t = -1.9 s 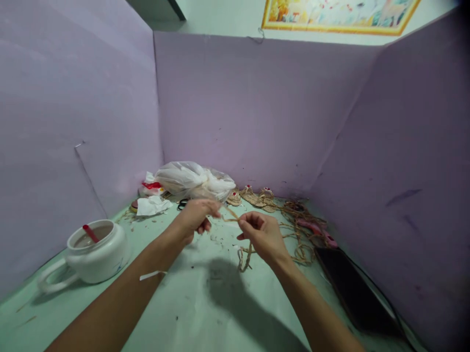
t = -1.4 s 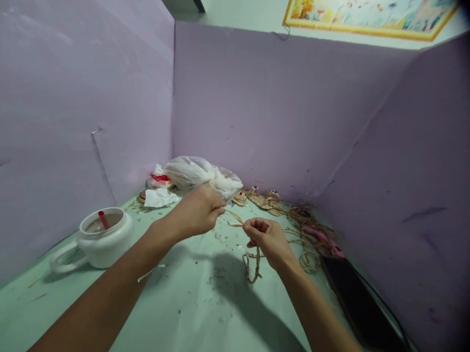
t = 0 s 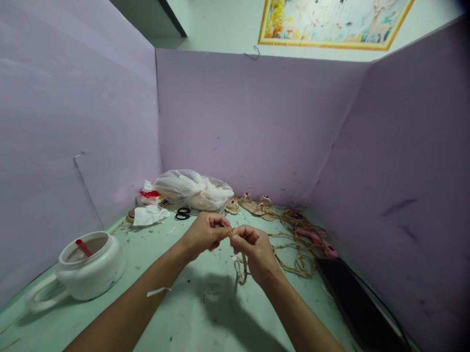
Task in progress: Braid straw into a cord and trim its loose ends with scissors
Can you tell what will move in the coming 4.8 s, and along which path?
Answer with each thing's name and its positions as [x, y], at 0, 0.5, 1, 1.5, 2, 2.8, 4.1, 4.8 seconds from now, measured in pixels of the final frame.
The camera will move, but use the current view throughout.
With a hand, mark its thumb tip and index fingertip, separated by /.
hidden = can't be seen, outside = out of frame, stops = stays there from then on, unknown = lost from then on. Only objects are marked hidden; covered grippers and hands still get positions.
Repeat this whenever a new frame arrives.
braided straw cord: [244, 266] [247, 278] [250, 280] [252, 266] [254, 282] [253, 275] [248, 279] [278, 247]
left hand: [232, 232]/[229, 235] [227, 239]/[233, 242] [228, 229]/[231, 234] [236, 237]/[235, 240] [233, 225]/[223, 235] [237, 232]/[233, 233] [229, 239]/[227, 251] [236, 231]/[230, 234]
right hand: [231, 238]/[234, 242] [238, 231]/[237, 235] [236, 236]/[234, 238] [242, 227]/[247, 231] [230, 233]/[231, 239] [236, 233]/[237, 238] [238, 232]/[236, 237] [231, 239]/[233, 247]

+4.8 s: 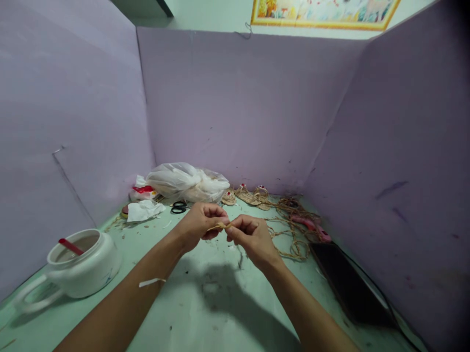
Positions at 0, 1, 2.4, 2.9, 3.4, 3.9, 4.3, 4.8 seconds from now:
braided straw cord: [273, 235] [244, 260] [275, 239] [242, 265] [242, 256] [243, 261] [243, 255] [245, 259]
left hand: [230, 221]/[225, 225] [228, 222]/[227, 228] [225, 218]/[229, 222] [221, 215]/[226, 219] [226, 217]/[231, 220] stops
right hand: [226, 230]/[228, 238] [231, 221]/[234, 220] [230, 220]/[228, 221] [229, 221]/[231, 222] stops

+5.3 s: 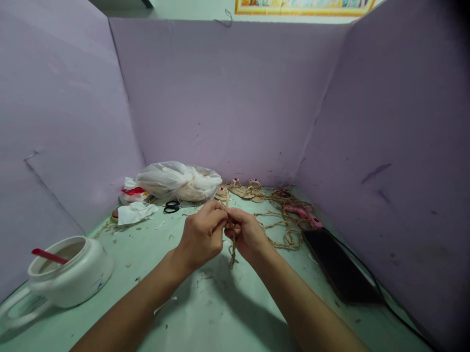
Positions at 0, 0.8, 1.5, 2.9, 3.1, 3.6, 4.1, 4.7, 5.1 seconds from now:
braided straw cord: [234, 250] [234, 253] [235, 248] [258, 229] [231, 236] [224, 218] [225, 217] [220, 249] [216, 245]
left hand: [223, 220]/[230, 226] [219, 214]/[219, 222] [220, 209]/[216, 211] [207, 204]/[203, 209] [196, 191]/[199, 193] [187, 173]/[192, 175] [181, 174]/[185, 176] [209, 266]/[201, 276] [222, 253]/[233, 260]
right hand: [225, 211]/[226, 214] [226, 213]/[225, 215] [224, 223]/[226, 223] [209, 222]/[212, 215] [157, 282]/[177, 249] [138, 326]/[162, 291] unknown

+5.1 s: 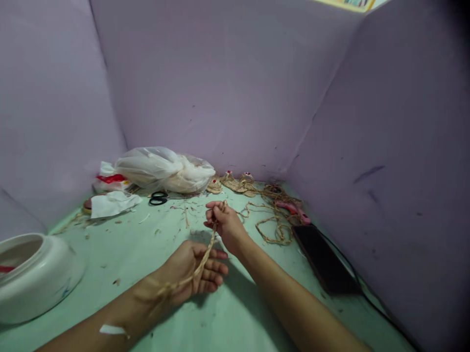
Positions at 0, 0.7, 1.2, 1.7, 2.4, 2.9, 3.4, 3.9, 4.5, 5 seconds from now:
braided straw cord: [211, 243] [228, 230] [262, 227] [244, 165] [222, 244] [220, 243] [221, 243] [222, 241] [223, 233] [245, 227]
black-handled scissors: [159, 198] [159, 198] [159, 198] [159, 198] [159, 198] [159, 198] [159, 198] [159, 198] [158, 202] [158, 207]
left hand: [217, 252]/[228, 259] [211, 241]/[217, 250] unknown
right hand: [212, 206]/[209, 207] [213, 237]/[209, 242] [285, 171]/[280, 177] [283, 76]/[267, 83] [228, 267]/[223, 262] [227, 291]/[221, 280] [224, 291]/[221, 275] [229, 282]/[225, 269] [231, 276]/[227, 265] [247, 264]/[247, 254]

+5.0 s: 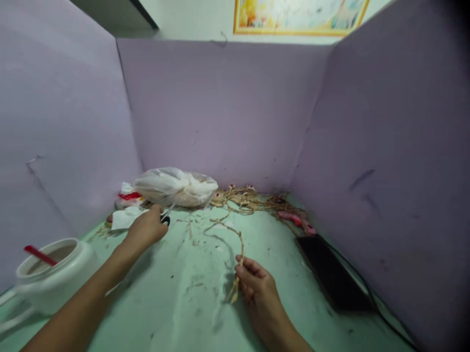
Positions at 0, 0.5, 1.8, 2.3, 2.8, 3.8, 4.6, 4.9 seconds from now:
braided straw cord: [236, 232] [227, 235] [231, 230] [232, 230] [230, 233] stops
black-handled scissors: [165, 217] [160, 225] [158, 225] [157, 223] [197, 256] [212, 271] [208, 266] [205, 264]
left hand: [165, 224]/[164, 213] [166, 224]/[167, 221] [157, 224]/[162, 221] [157, 223]/[162, 218] [202, 273]/[202, 256] [203, 285]/[217, 256] [192, 279]/[213, 261] [204, 281]/[207, 266]
right hand: [235, 264]/[239, 257] [233, 267]/[238, 260] [238, 262]/[242, 256] [239, 261]/[242, 256] [231, 268]/[232, 259] [227, 278]/[223, 265] [231, 278]/[227, 267] [238, 264]/[232, 255]

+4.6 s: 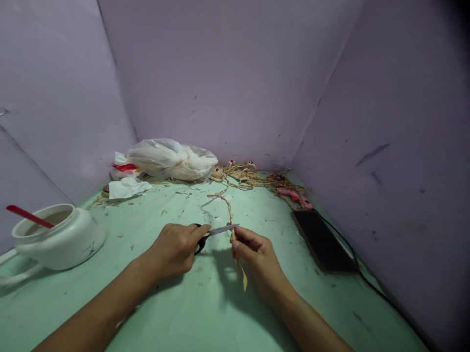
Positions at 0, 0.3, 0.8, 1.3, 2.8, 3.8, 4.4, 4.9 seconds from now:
braided straw cord: [229, 207] [227, 205] [224, 207] [222, 206] [228, 208] [226, 211] [217, 216] [219, 196]
black-handled scissors: [207, 235] [204, 233] [208, 235] [207, 232] [211, 237] [208, 227] [209, 236] [252, 249]
left hand: [191, 246]/[212, 230] [203, 247]/[206, 234] [196, 247]/[212, 225] [192, 244]/[211, 227] [195, 248]/[215, 229] [207, 242]/[213, 228] [222, 245]/[217, 232] [268, 271]/[265, 254]
right hand: [231, 245]/[227, 235] [238, 233]/[232, 225] [232, 239]/[229, 231] [234, 241]/[231, 237] [236, 233]/[235, 229] [234, 237]/[233, 232] [218, 242]/[215, 235] [217, 199]/[218, 202]

